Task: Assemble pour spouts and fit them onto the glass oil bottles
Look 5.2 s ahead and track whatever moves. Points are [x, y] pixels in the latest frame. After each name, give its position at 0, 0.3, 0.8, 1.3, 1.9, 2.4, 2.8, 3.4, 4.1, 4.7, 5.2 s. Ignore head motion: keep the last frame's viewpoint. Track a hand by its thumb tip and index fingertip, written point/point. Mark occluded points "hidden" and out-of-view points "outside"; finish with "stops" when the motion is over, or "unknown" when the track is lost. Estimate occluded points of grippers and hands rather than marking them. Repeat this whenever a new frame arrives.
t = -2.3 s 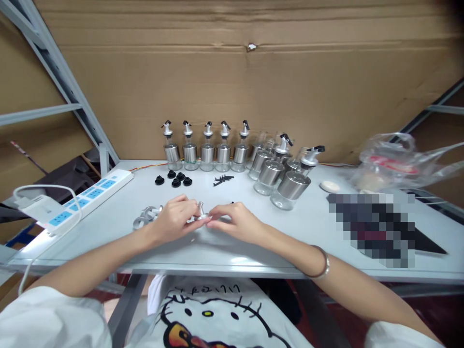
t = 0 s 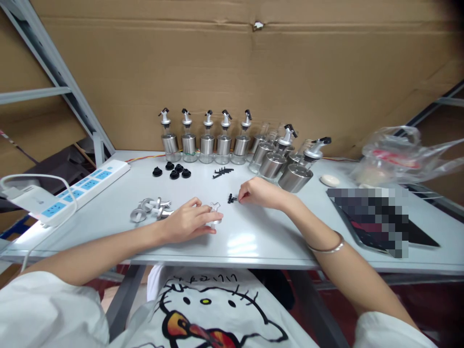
small black spout tip: hidden [234, 197] [238, 194] [225, 204] [222, 203] [221, 203] stops
right hand: [246, 200]/[241, 204] [240, 195]/[236, 200] [242, 196]/[239, 198] [229, 208]/[227, 205] [225, 205]/[223, 203] [223, 205]/[222, 204] [223, 205]/[223, 206] [222, 207]/[222, 208] [220, 208]/[220, 209] [218, 208]/[217, 210] [221, 202]/[217, 207]

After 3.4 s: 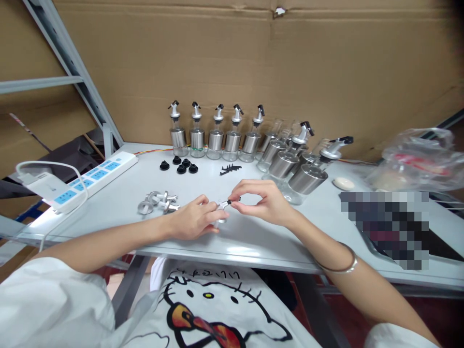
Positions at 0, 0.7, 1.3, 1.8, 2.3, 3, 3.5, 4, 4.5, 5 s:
silver pour spout body: [221, 213] [220, 213] [219, 213] [220, 211] [220, 212] [224, 209] [227, 201] [226, 201] [227, 199] [234, 207]
black ribbed rubber stopper: [193, 168] [193, 168] [193, 168] [193, 168] [193, 168] [193, 168] [193, 168] [190, 169] [192, 166] [215, 202]
left hand: [219, 228]/[227, 217] [220, 227]/[227, 219] [221, 229]/[225, 223] [221, 228]/[226, 219] [219, 227]/[225, 221] [216, 220]/[227, 207] [187, 170]/[195, 164] [187, 171]/[192, 168] [185, 166]/[194, 165] [199, 209]/[200, 221]
right hand: [231, 204]/[231, 205] [230, 205]/[229, 206] [227, 205]/[225, 207] [230, 199]/[226, 204] [223, 207]/[220, 209] [225, 199]/[221, 202] [230, 194]/[227, 195] [231, 194]/[227, 194] [231, 191]/[229, 193] [236, 197]/[230, 195]

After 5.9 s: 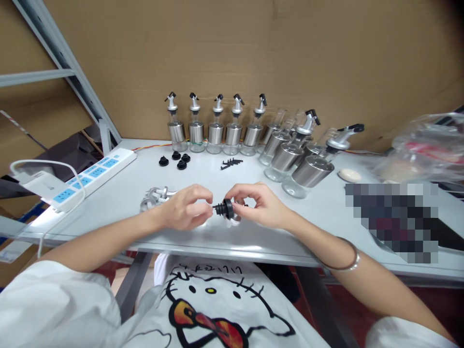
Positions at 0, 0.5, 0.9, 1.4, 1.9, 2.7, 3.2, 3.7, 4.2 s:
silver pour spout body: [235, 212] [233, 212] [231, 213] [234, 198] [232, 192] [226, 196] [223, 199] [219, 204] [221, 202]
black ribbed rubber stopper: [224, 209] [223, 208] [221, 209] [214, 202] [213, 197] [212, 198] [209, 201] stops
left hand: [209, 212]/[211, 215] [221, 218]/[216, 206] [221, 219]/[218, 205] [212, 205]/[217, 199] [212, 202]/[215, 195] [212, 202]/[215, 196] [212, 205]/[214, 198] [212, 207]/[215, 202] [213, 207]/[213, 202]
right hand: [228, 206]/[226, 207] [229, 206]/[225, 207] [228, 206]/[225, 207] [231, 186]/[234, 195] [234, 186]/[240, 189] [229, 198]/[228, 196] [228, 203]/[227, 205] [225, 208]/[227, 210] [222, 203]/[230, 204]

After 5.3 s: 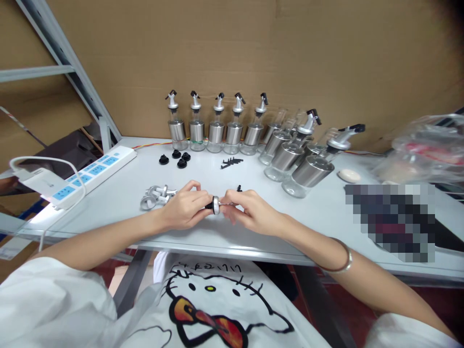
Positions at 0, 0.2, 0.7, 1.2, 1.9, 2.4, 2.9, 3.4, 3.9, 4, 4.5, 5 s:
silver pour spout body: [217, 205] [216, 206] [220, 205] [219, 208] hidden hidden hidden hidden hidden hidden hidden [216, 195]
black ribbed rubber stopper: [210, 205] [211, 206] [212, 205] [214, 208] [217, 198] [220, 196] [220, 201] [218, 210] [217, 215] [216, 216] [216, 217] [215, 202]
left hand: [213, 210]/[213, 208] [212, 209]/[211, 211] [217, 211]/[210, 208] [218, 213]/[206, 211] [217, 206]/[209, 202] [216, 198]/[211, 199] [217, 205]/[212, 203] [215, 218]/[209, 205] [213, 223]/[209, 211] [212, 223]/[209, 212] [214, 224]/[207, 214] [212, 207]/[211, 198]
right hand: [223, 208]/[228, 214] [223, 209]/[228, 220] [222, 203]/[228, 206] [218, 203]/[227, 205] [220, 202]/[216, 195] [220, 201]/[216, 193] [219, 208]/[220, 198] [219, 218]/[222, 210] [220, 223]/[216, 215] [220, 224]/[216, 215] [222, 226]/[218, 217] [218, 209]/[218, 202]

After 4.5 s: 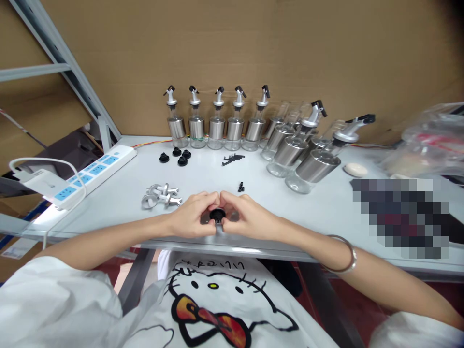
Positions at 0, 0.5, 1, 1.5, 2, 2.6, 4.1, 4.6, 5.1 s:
silver pour spout body: hidden [217, 193] [221, 187] [220, 183] [219, 186] [214, 195] [227, 202] [227, 200] [224, 193]
small black spout tip: hidden hidden hidden hidden hidden hidden [225, 192] [225, 189] [221, 183]
black ribbed rubber stopper: [218, 216] [217, 200] [222, 195] [221, 192] [219, 195] [216, 204] [223, 212] [224, 211] [221, 205]
thin black spout lever: hidden hidden hidden hidden hidden hidden [229, 165] [245, 176] [232, 170]
left hand: [215, 222]/[209, 212] [213, 205]/[212, 196] [217, 201]/[216, 192] [221, 204]/[219, 186] [221, 204]/[223, 189] [219, 209]/[220, 201] [224, 218]/[231, 210] [224, 217]/[231, 205] [223, 209]/[226, 197]
right hand: [224, 225]/[219, 216] [220, 207]/[220, 200] [221, 199]/[224, 195] [225, 197]/[225, 188] [221, 201]/[225, 191] [227, 196]/[225, 187] [236, 168]/[227, 161] [253, 177]/[248, 180] [240, 173]/[241, 179]

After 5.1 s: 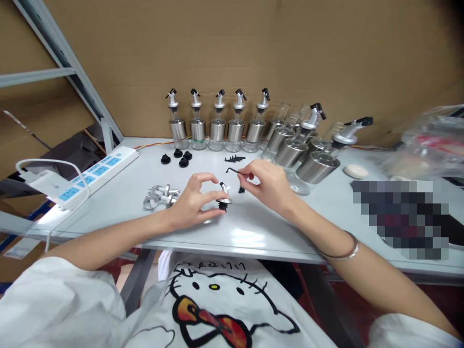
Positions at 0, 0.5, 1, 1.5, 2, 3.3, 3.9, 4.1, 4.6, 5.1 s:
silver pour spout body: [225, 194] [224, 194] [224, 193] [225, 192] [225, 192] [223, 194] [223, 190] [223, 188] [219, 184] [220, 190]
black ribbed rubber stopper: [223, 206] [223, 207] [223, 205] [222, 203] [222, 204] [220, 207] [221, 202] [220, 200] [219, 191] [220, 198]
thin black spout lever: [233, 171] [227, 178] [226, 179] [227, 180] [227, 181] [225, 184] [225, 178] [225, 177] [219, 176] [218, 181]
left hand: [224, 210]/[227, 198] [224, 210]/[226, 199] [224, 210]/[227, 197] [224, 209]/[225, 195] [223, 209]/[224, 194] [220, 214]/[225, 198] [221, 208]/[225, 193] [221, 205]/[225, 191] [218, 199]/[219, 184] [214, 202]/[217, 192]
right hand: [241, 174]/[242, 180] [234, 182]/[235, 188] [234, 184]/[233, 188] [232, 186]/[231, 189] [223, 209]/[232, 192] [224, 209]/[232, 201] [223, 198]/[232, 193] [221, 201]/[226, 196] [227, 196]/[222, 186] [225, 207]/[217, 191]

